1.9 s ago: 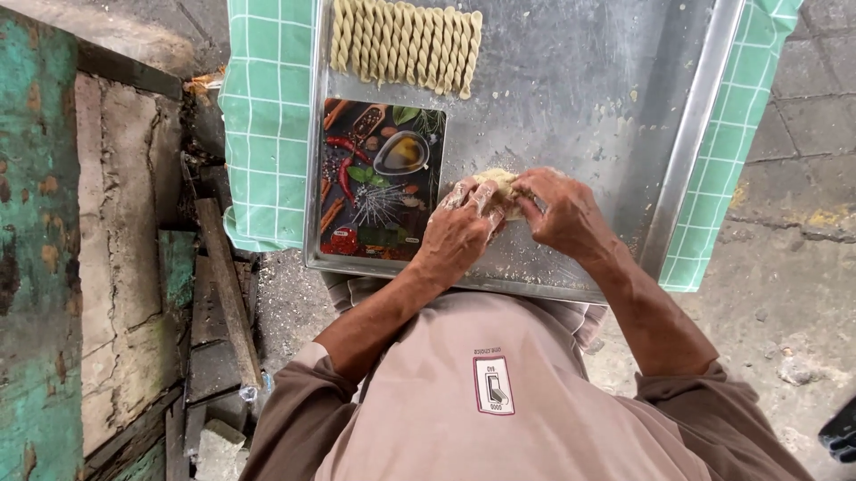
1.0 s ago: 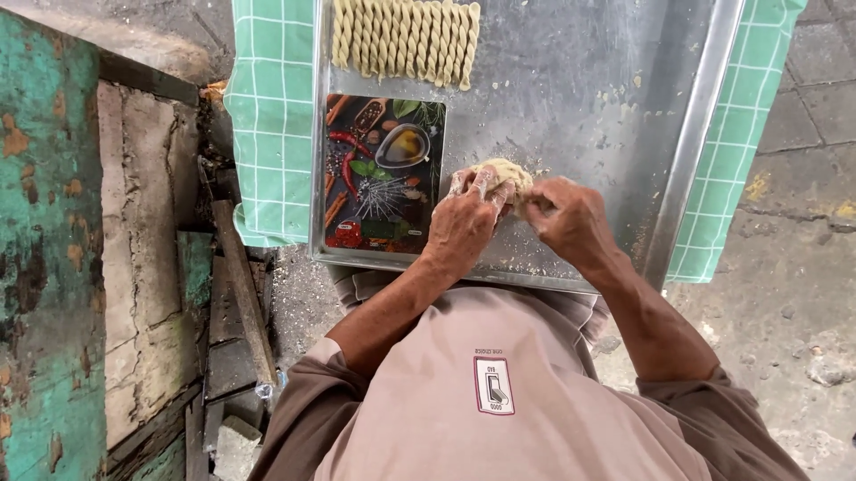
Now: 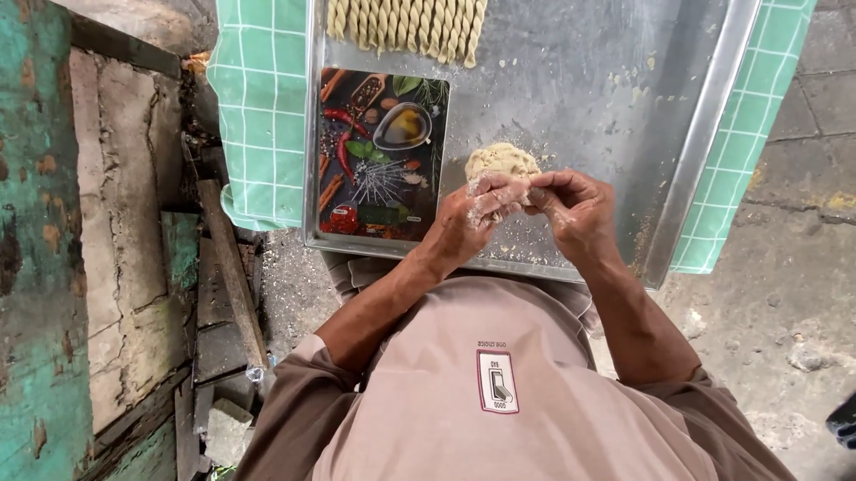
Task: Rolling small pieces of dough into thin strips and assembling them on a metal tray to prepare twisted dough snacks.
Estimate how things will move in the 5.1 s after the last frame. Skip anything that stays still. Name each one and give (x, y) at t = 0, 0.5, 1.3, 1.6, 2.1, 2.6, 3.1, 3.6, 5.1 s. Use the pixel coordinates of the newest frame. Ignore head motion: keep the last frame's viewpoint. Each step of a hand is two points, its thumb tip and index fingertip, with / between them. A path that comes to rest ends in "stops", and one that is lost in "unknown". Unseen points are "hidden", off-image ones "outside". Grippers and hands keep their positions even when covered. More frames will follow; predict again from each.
small piece of dough: (527, 194) (534, 185) (521, 195) (514, 193) (523, 206) (524, 196) (527, 195) (516, 195) (407, 126)
left hand: (520, 206)/(528, 186) (505, 191)/(508, 175) (520, 208)/(515, 177) (522, 192)/(516, 181) (512, 200)/(522, 194) (525, 205)/(517, 189) (516, 198)/(524, 177) (512, 198)/(515, 180) (455, 178)/(414, 123)
right hand: (530, 188)/(533, 180) (538, 177)/(548, 166) (522, 197)/(526, 188) (519, 204)/(529, 187) (521, 219)/(525, 195) (528, 207)/(530, 183) (541, 190)/(536, 184) (524, 192)/(522, 184) (520, 174)/(520, 168)

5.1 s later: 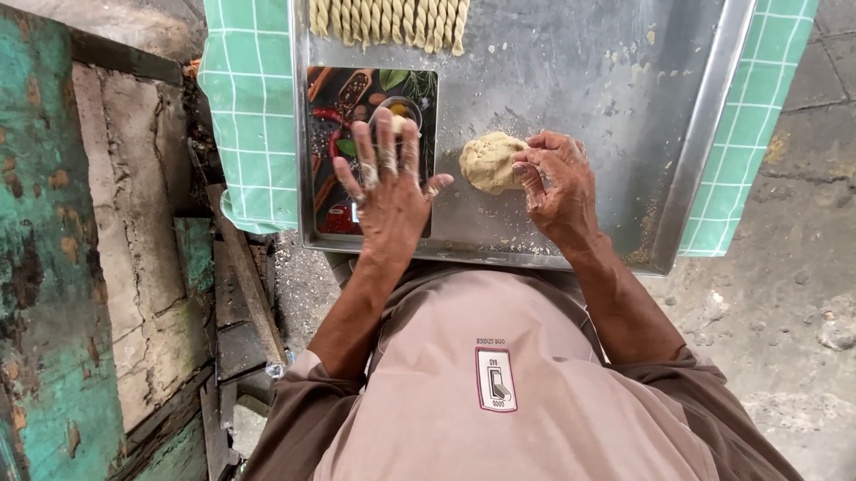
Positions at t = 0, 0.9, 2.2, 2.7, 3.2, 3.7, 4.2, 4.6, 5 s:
small piece of dough: (397, 123) (397, 126) (397, 126) (402, 129) (509, 190) (511, 171) (521, 198) (511, 178) (510, 193)
left hand: (451, 173)/(406, 119) (308, 155)/(310, 117) (378, 145)/(375, 128) (399, 134)/(392, 119) (506, 198)/(499, 178) (513, 176)/(507, 157) (524, 175)/(515, 197) (511, 173)/(513, 167) (519, 196)/(503, 204)
right hand: (516, 165)/(516, 159) (524, 157)/(522, 157) (530, 168)/(526, 168) (527, 157)/(520, 150) (506, 197)/(507, 183) (503, 189)/(516, 172) (507, 209)/(517, 189) (501, 205)/(518, 173) (512, 203)/(512, 193)

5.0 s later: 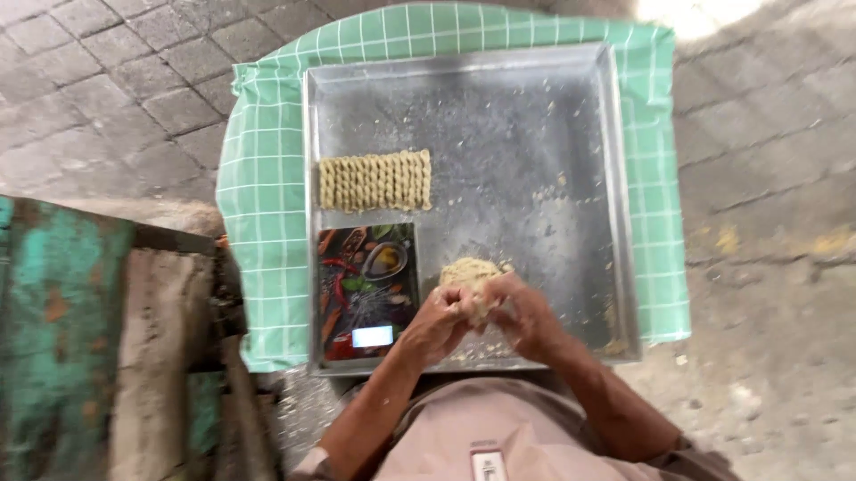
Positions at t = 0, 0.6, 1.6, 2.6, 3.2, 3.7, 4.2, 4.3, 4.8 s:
small piece of dough: (477, 301) (474, 281) (480, 286) (483, 285) (473, 275) (479, 282) (477, 269) (472, 270) (475, 282)
left hand: (484, 302)/(475, 310) (479, 286)/(470, 281) (480, 294)/(479, 281) (481, 291)/(482, 281) (482, 279)/(484, 282) (479, 286)/(473, 292) (481, 276)/(477, 265) (480, 275)/(473, 267) (474, 273)/(474, 280)
right hand: (483, 309)/(481, 301) (488, 290)/(482, 269) (484, 298)/(485, 287) (487, 295)/(494, 272) (479, 273)/(478, 265) (480, 299)/(479, 279) (484, 270)/(486, 261) (478, 278)/(480, 263) (485, 280)/(481, 266)

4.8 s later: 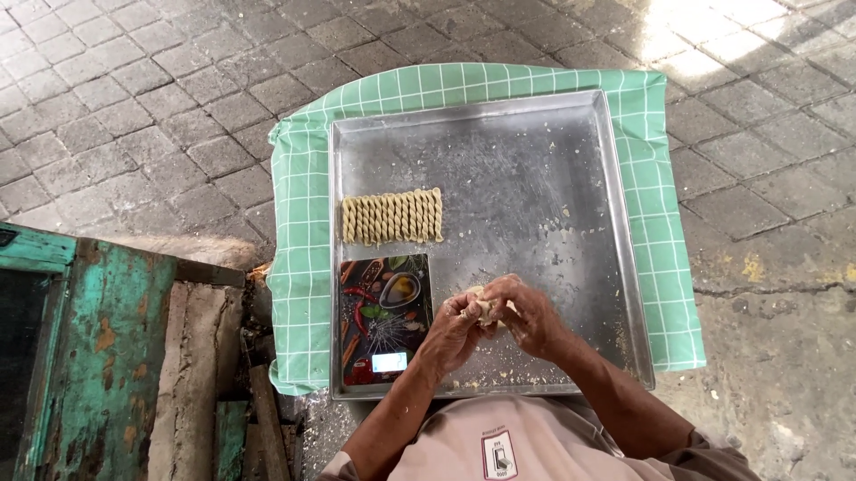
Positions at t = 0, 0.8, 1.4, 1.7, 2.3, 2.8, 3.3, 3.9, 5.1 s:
left hand: (482, 301)/(483, 308) (481, 310)/(481, 291) (484, 303)/(488, 309) (492, 303)/(496, 305) (483, 300)/(483, 289) (473, 301)/(482, 296) (478, 301)/(479, 296) (486, 305)/(492, 288) (497, 312)/(491, 302)
right hand: (493, 308)/(489, 295) (490, 300)/(492, 291) (491, 310)/(491, 289) (499, 299)/(500, 288) (498, 296)/(499, 289) (488, 302)/(488, 296) (488, 309)/(486, 298) (494, 302)/(499, 291) (495, 297)/(497, 316)

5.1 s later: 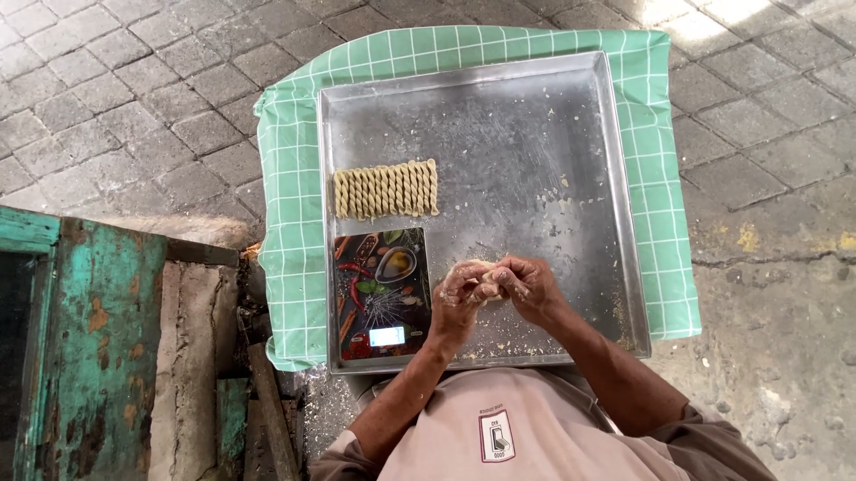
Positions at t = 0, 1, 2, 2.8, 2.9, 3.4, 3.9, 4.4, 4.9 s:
left hand: (496, 283)/(490, 274) (484, 278)/(482, 271) (489, 277)/(481, 269) (481, 275)/(480, 281) (482, 277)/(476, 275) (480, 277)/(491, 296) (485, 273)/(487, 284) (481, 272)/(481, 271) (477, 273)/(483, 273)
right hand: (494, 269)/(495, 288) (491, 274)/(490, 266) (490, 277)/(489, 266) (483, 283)/(482, 270) (486, 279)/(485, 272) (484, 287)/(488, 264) (488, 281)/(485, 263) (493, 279)/(490, 267) (492, 282)/(492, 261)

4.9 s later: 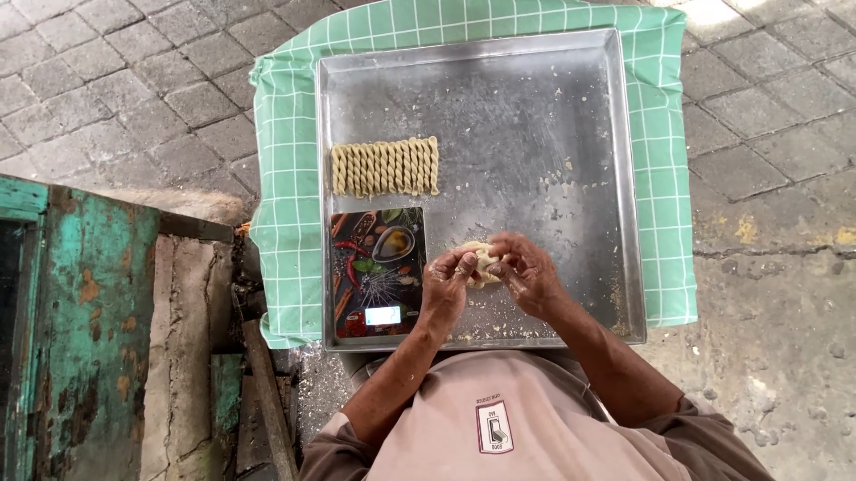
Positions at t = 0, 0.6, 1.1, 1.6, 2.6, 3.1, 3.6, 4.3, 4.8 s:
left hand: (476, 255)/(482, 255) (478, 258)/(484, 247) (476, 257)/(476, 250) (479, 255)/(484, 263) (489, 252)/(491, 251) (485, 253)/(494, 269) (483, 255)/(481, 243) stops

